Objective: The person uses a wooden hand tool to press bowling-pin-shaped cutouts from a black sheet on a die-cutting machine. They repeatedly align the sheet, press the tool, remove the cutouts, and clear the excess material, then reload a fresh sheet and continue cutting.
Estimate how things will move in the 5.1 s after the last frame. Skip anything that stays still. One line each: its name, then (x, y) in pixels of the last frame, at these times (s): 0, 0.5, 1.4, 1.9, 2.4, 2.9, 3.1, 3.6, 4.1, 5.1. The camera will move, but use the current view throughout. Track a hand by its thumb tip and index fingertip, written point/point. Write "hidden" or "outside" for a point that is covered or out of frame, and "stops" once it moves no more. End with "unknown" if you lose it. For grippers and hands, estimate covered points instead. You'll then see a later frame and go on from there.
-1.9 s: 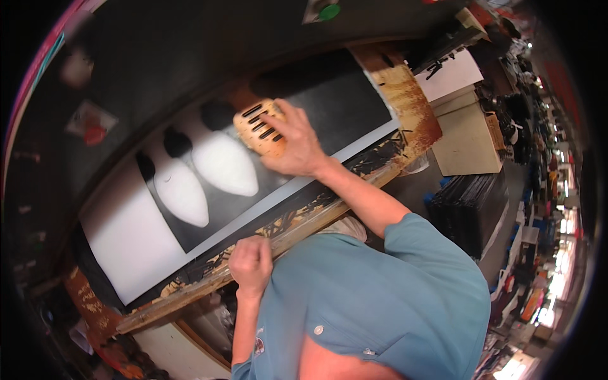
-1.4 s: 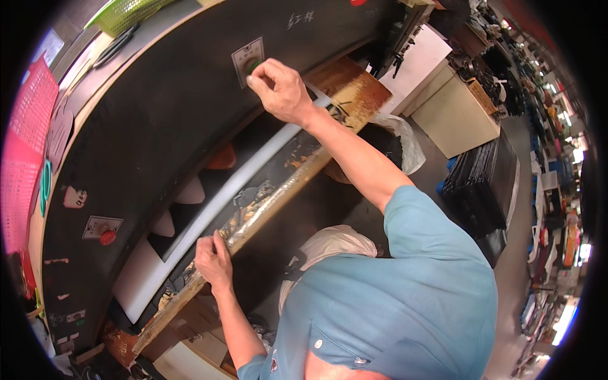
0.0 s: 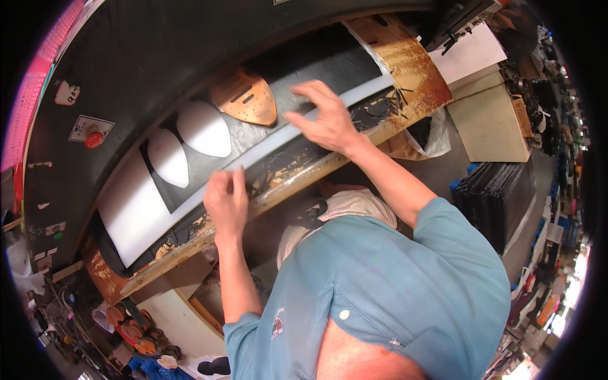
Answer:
orange wooden cutting die: (241, 95) (248, 119) (302, 124) (318, 110) (324, 101) (322, 109) (327, 119) hidden hidden (302, 119)
sliding wooden press table with white mat: (261, 157) (295, 223) (295, 223) (295, 223) (295, 223) (314, 200) (310, 197) (319, 188) (332, 194) (309, 202)
black slotted sole cutout: hidden hidden (188, 186) (156, 221) (117, 271) (124, 269) stops
left hand: (237, 171)/(234, 176) (250, 165)/(232, 144) (187, 233)/(186, 223) (148, 263)/(141, 260) (127, 294)/(123, 297) (307, 238)/(305, 241) (303, 235)/(302, 242) (297, 229)/(292, 237) (298, 228)/(292, 237) (296, 158)/(287, 140)
right hand: (290, 119)/(296, 93) (272, 159)/(262, 117) (334, 148)/(309, 119) (339, 156)/(334, 108) (340, 148)/(333, 107) (326, 146)/(332, 109) (331, 135)/(338, 104) (393, 151)/(394, 153) (378, 174)/(380, 176) (310, 156)/(309, 115)

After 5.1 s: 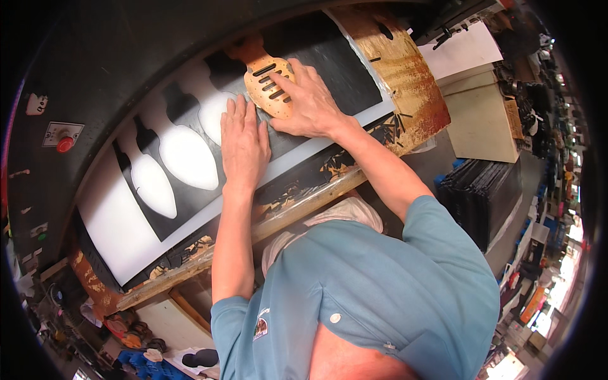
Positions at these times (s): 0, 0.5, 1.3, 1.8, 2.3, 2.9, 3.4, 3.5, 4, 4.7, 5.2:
orange wooden cutting die: (266, 78) (294, 81) (325, 62) (316, 54) (314, 59) hidden hidden hidden (350, 106) (353, 150) (466, 146)
sliding wooden press table with white mat: (275, 169) (275, 169) (275, 169) (275, 169) (275, 169) (287, 177) (292, 171) (294, 169) (311, 183) (343, 243) (343, 243)
black slotted sole cutout: hidden hidden (182, 143) (88, 243) (145, 306) stops
left hand: (259, 122)/(249, 102) (320, 141)/(288, 101) (163, 195)/(160, 188) (93, 265)/(92, 270) (143, 241)/(143, 236) (267, 191)/(262, 204) (267, 182)/(258, 196) (266, 181)/(257, 193) (275, 203)/(270, 214) (336, 172)/(331, 153) (321, 176)/(318, 156)
right hand: (276, 120)/(276, 75) (315, 111)/(304, 76) (333, 99)/(332, 62) (321, 95)/(322, 54) (316, 92)/(329, 55) (334, 99)/(338, 98) (340, 132)/(343, 136) (338, 131)/(341, 135) (353, 162)/(354, 160) (357, 193)/(362, 149) (476, 186)/(446, 132)

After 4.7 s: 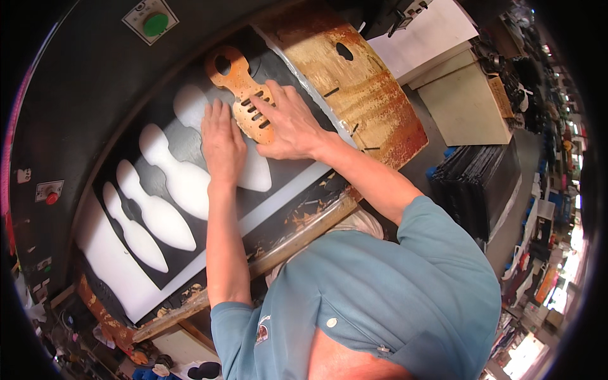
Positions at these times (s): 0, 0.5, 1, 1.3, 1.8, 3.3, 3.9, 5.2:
orange wooden cutting die: (244, 95) (351, 35) (293, 69) (263, 75) (268, 89) (269, 73) (245, 91) (264, 85)
black slotted sole cutout: hidden (325, 48) (282, 59) hidden hidden (257, 55) (229, 102) (140, 218)
left hand: (230, 121)/(222, 103) (222, 131)/(215, 111) (214, 127)/(207, 108) (214, 126)/(206, 106) (214, 114)/(205, 96) (252, 102)/(239, 88) (216, 124)/(237, 117) (174, 217)/(176, 204)
right hand: (260, 142)/(254, 93) (378, 69)/(333, 39) (336, 60)/(284, 61) (269, 117)/(286, 57) (295, 71)/(299, 62) (278, 100)/(297, 62) (260, 124)/(256, 90) (176, 157)/(174, 154)

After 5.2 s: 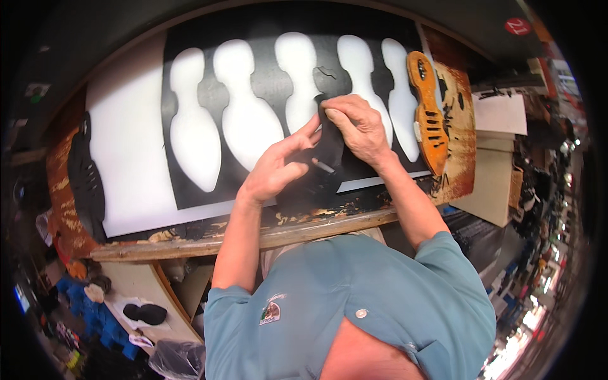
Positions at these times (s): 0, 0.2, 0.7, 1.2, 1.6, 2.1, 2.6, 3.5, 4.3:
orange wooden cutting die: (428, 112) (428, 112) (428, 112) (428, 112) (428, 112) (426, 106) (418, 114) (434, 127) (394, 122)
large black sheet: (275, 104) (275, 104) (275, 104) (275, 104) (275, 104) (328, 112) (320, 110) (336, 136) (323, 134)
black slotted sole cutout: (318, 161) (309, 162) (110, 167) (84, 171) (77, 166) (87, 192) stops
small black oval scrap: (325, 106) (350, 99) (341, 77) (345, 76) (394, 65) hidden hidden hidden hidden
left hand: (303, 171)/(313, 158) (278, 179)/(291, 164) (106, 169)/(103, 158) (105, 163)/(95, 155) (90, 168)/(80, 162) (354, 193)/(361, 152) (339, 188)/(348, 165) (366, 269)/(366, 259) (313, 240)/(312, 232)
right hand: (332, 112)/(328, 106) (357, 84)/(349, 85) (347, 78)/(351, 77) (353, 77)/(356, 75) (400, 74)/(402, 74) (411, 145)/(440, 115) (440, 129)/(445, 116) (437, 171)/(443, 134) (390, 172)/(408, 136)

